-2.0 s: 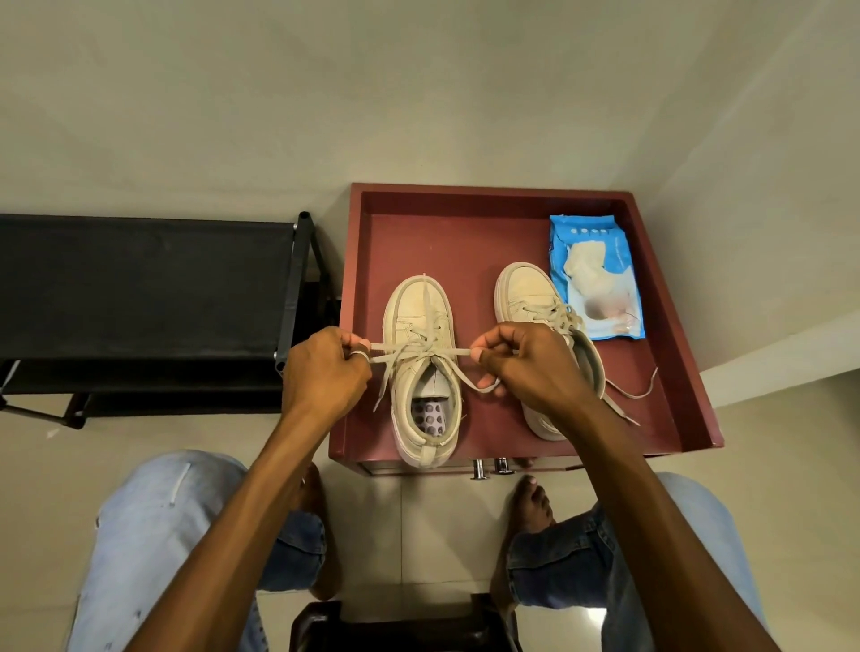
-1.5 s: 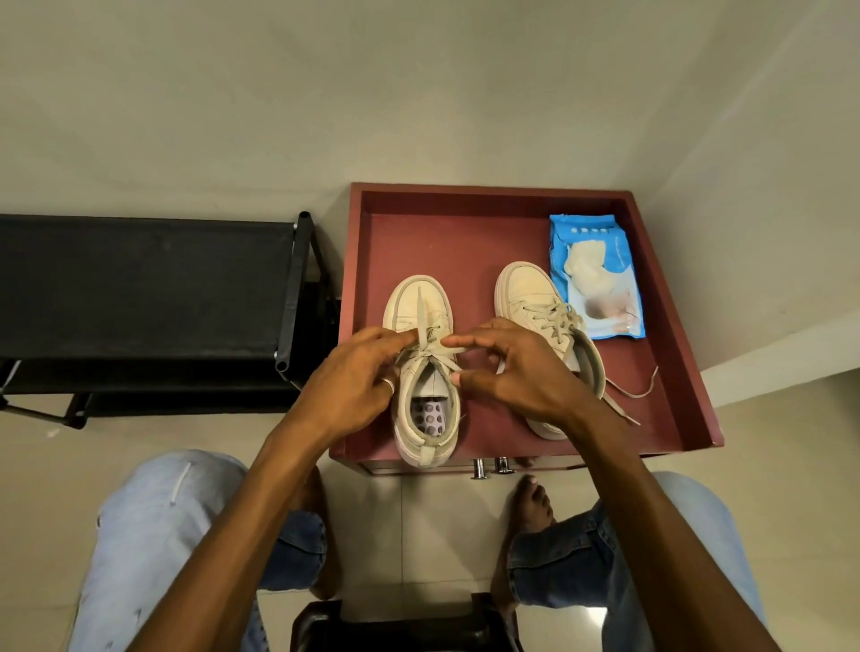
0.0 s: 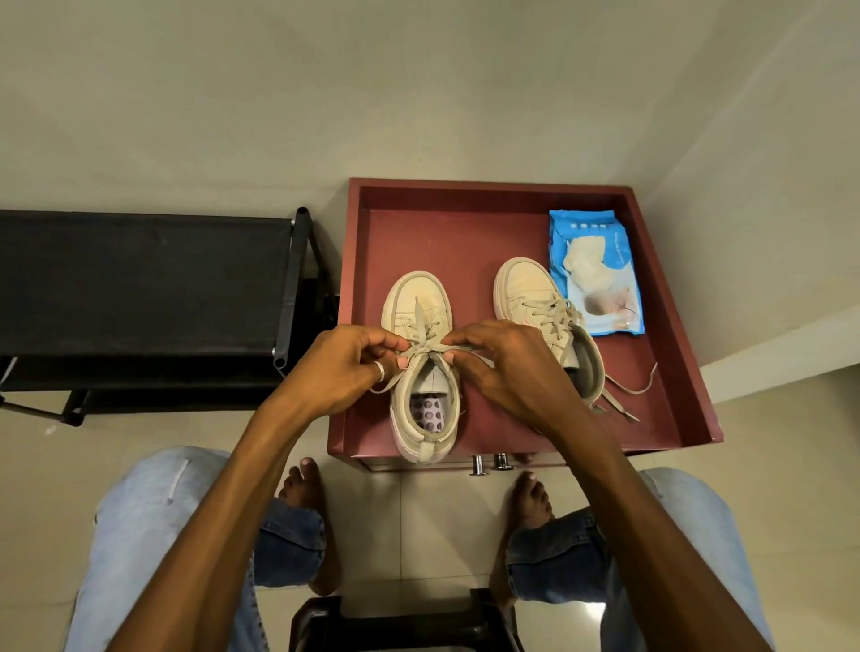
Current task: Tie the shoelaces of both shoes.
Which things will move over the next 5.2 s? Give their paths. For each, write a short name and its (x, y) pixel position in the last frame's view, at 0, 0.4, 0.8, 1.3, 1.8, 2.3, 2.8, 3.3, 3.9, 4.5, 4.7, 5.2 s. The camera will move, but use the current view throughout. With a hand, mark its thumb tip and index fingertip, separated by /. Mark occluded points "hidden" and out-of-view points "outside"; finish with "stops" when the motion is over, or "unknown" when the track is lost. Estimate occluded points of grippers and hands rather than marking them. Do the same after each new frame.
cream lace-up sneaker: (422, 366) (423, 365) (421, 366) (422, 366) (426, 370) (487, 385) stops
cream lace-up sneaker: (547, 339) (547, 339) (547, 339) (547, 339) (547, 339) (549, 348) (550, 348) (528, 359) (527, 362) (543, 365) (537, 364) (532, 363)
left hand: (403, 362)/(414, 346) (403, 369)/(418, 331) (395, 347)/(406, 330) (393, 349)/(396, 342) (398, 335)/(394, 313) (430, 334)/(428, 310) (497, 342)/(494, 322) (537, 369)/(524, 352) (538, 326)/(529, 300) (538, 290)/(527, 266) (535, 296)/(521, 268) (524, 287)/(515, 259)
right hand: (449, 352)/(442, 337) (455, 345)/(449, 336) (454, 341)/(449, 332) (466, 353)/(459, 353) (462, 341)/(461, 322) (565, 318)/(558, 307) (587, 341)/(593, 346) (552, 371)/(553, 358) (546, 320)/(547, 348) (606, 305)/(611, 284) (572, 314)/(582, 294) (545, 332)/(544, 298)

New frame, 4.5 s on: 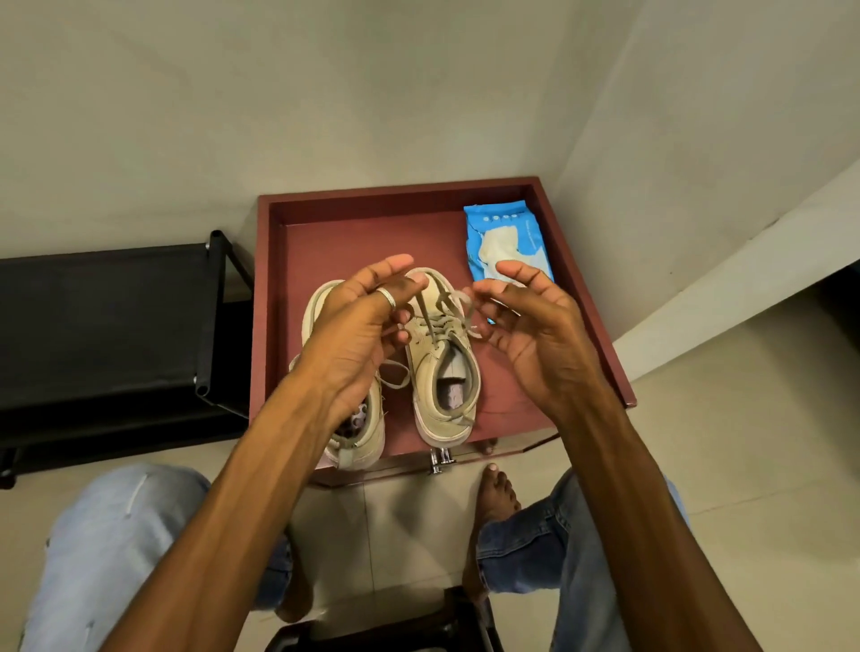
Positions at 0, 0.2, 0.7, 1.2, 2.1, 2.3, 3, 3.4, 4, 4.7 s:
cream lace-up sneaker: (442, 356) (440, 356) (437, 356) (435, 358) (436, 359) (435, 359) (432, 360) (431, 359) stops
left hand: (423, 284)/(415, 262) (421, 290)/(411, 265) (409, 283)/(400, 257) (379, 245)/(380, 219) (405, 245)/(438, 199) (396, 276)/(434, 204) (436, 273)/(409, 194) (420, 256)/(421, 224) (404, 264)/(413, 304) (392, 267)/(413, 299)
right hand: (488, 291)/(496, 269) (465, 303)/(476, 283) (449, 324)/(445, 292) (475, 240)/(486, 206) (428, 243)/(427, 196) (430, 231)/(428, 181) (428, 221)/(418, 201) (434, 218)/(468, 188) (421, 240)/(414, 239) (392, 293)/(389, 262)

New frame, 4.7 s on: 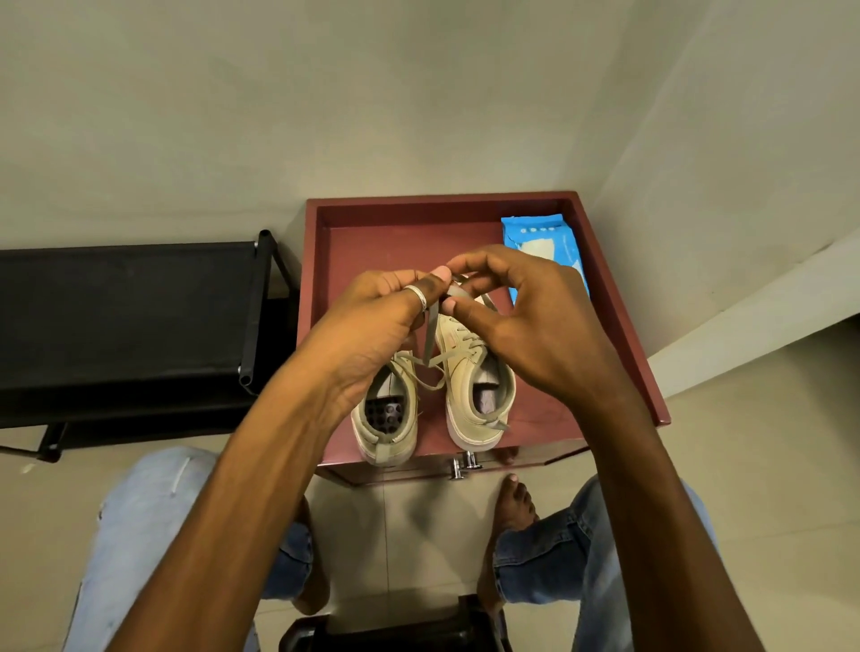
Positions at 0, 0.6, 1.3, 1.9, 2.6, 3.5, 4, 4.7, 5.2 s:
left hand: (446, 272)/(466, 303) (403, 283)/(407, 288) (322, 319)/(324, 329) (435, 332)/(443, 310) (454, 344)/(462, 334) (437, 351)/(446, 342) (448, 360)/(449, 337) (484, 323)/(497, 320) (487, 328)/(487, 304)
right hand: (445, 296)/(443, 267) (589, 251)/(578, 250) (667, 314)/(654, 310) (528, 335)/(516, 317) (505, 329)/(497, 323) (520, 338)/(512, 338) (504, 357)/(503, 352) (509, 327)/(494, 328) (508, 324)/(500, 307)

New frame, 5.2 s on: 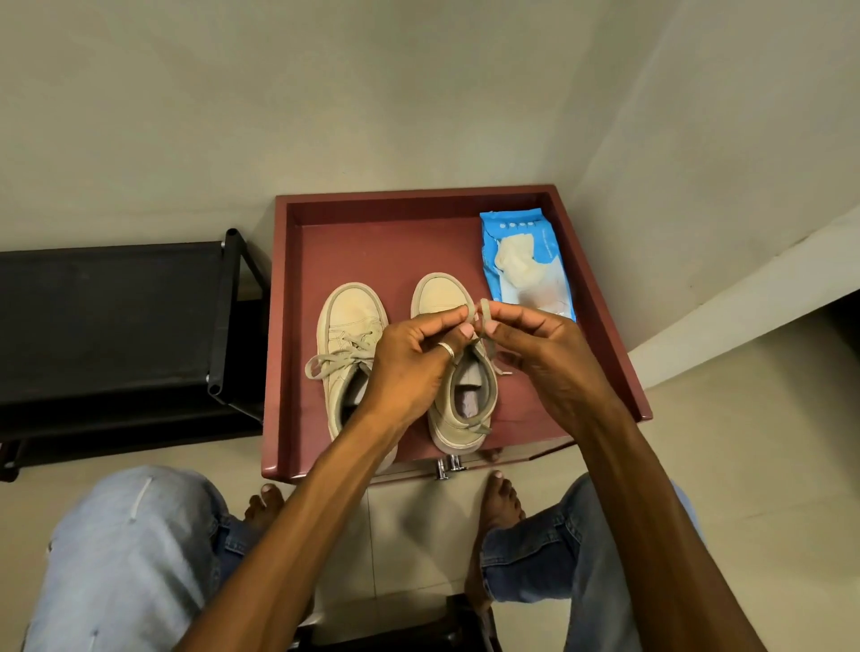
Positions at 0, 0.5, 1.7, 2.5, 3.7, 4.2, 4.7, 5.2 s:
left hand: (467, 329)/(466, 304) (466, 330)/(468, 300) (481, 350)/(477, 341) (470, 330)/(462, 323) (464, 330)/(462, 329) (429, 336)/(430, 338) (427, 349)/(437, 324) (420, 350)/(419, 345)
right hand: (488, 324)/(480, 307) (490, 329)/(481, 308) (486, 320)/(486, 315) (468, 345)/(466, 305) (474, 337)/(473, 317) (523, 324)/(529, 328) (516, 325)/(514, 313) (514, 326)/(511, 323)

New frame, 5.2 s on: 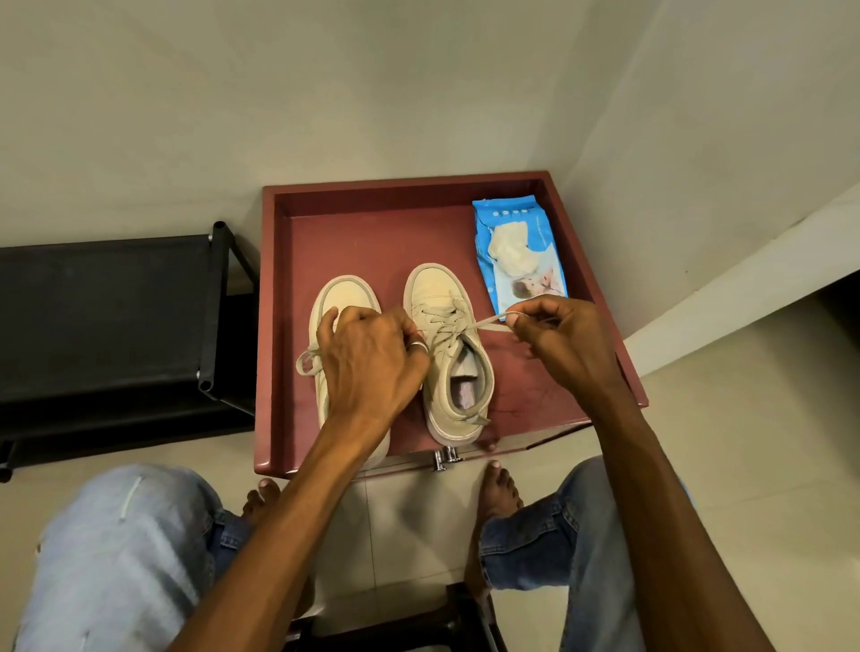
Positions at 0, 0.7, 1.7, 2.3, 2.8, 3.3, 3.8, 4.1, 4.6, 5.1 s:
left hand: (413, 341)/(412, 337) (429, 336)/(430, 324) (418, 351)/(445, 303) (435, 334)/(429, 324) (447, 332)/(448, 324) (435, 337)/(437, 327) (417, 353)/(425, 329) (417, 354)/(424, 331) (437, 342)/(425, 299) (391, 399)/(370, 375)
right hand: (508, 315)/(504, 312) (496, 333)/(489, 319) (482, 350)/(475, 321) (478, 327)/(473, 321) (477, 329)/(473, 321) (481, 325)/(477, 321) (491, 327)/(481, 332) (484, 330)/(477, 332) (473, 335)/(474, 307) (431, 368)/(448, 358)

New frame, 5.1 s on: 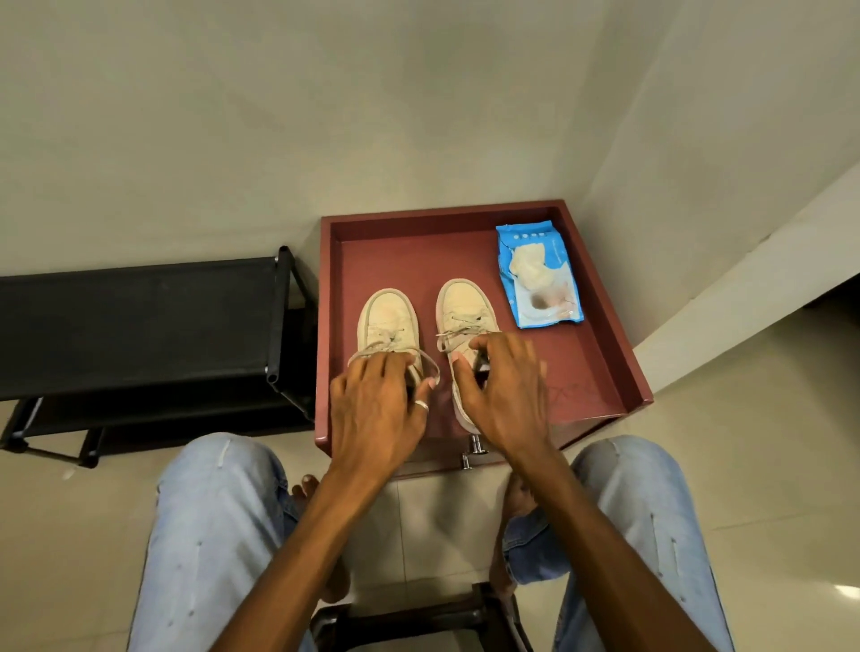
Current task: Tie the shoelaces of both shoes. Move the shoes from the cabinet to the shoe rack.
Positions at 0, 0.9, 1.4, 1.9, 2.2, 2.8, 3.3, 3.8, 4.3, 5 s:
cream lace-up sneaker: (390, 366) (390, 365) (391, 368) (361, 389) (295, 400) (109, 479) (19, 541) (36, 495) (95, 438) (137, 405)
cream lace-up sneaker: (469, 350) (473, 356) (456, 364) (443, 397) (392, 417) (224, 459) (92, 512) (98, 483) (142, 430) (171, 396)
left hand: (427, 382)/(410, 364) (404, 434)/(404, 403) (410, 430)/(414, 417) (382, 475)/(379, 464) (323, 509)/(321, 499) (133, 586)/(146, 569) (44, 601)/(59, 590) (31, 554)/(41, 559) (104, 483)/(107, 474) (138, 407)/(150, 400)
right hand: (459, 358)/(473, 351) (462, 403)/(476, 384) (442, 421)/(442, 413) (419, 471)/(421, 452) (369, 495)/(368, 467) (226, 550)/(209, 499) (85, 582)/(91, 554) (73, 547)/(83, 527) (124, 484)/(123, 463) (173, 412)/(168, 401)

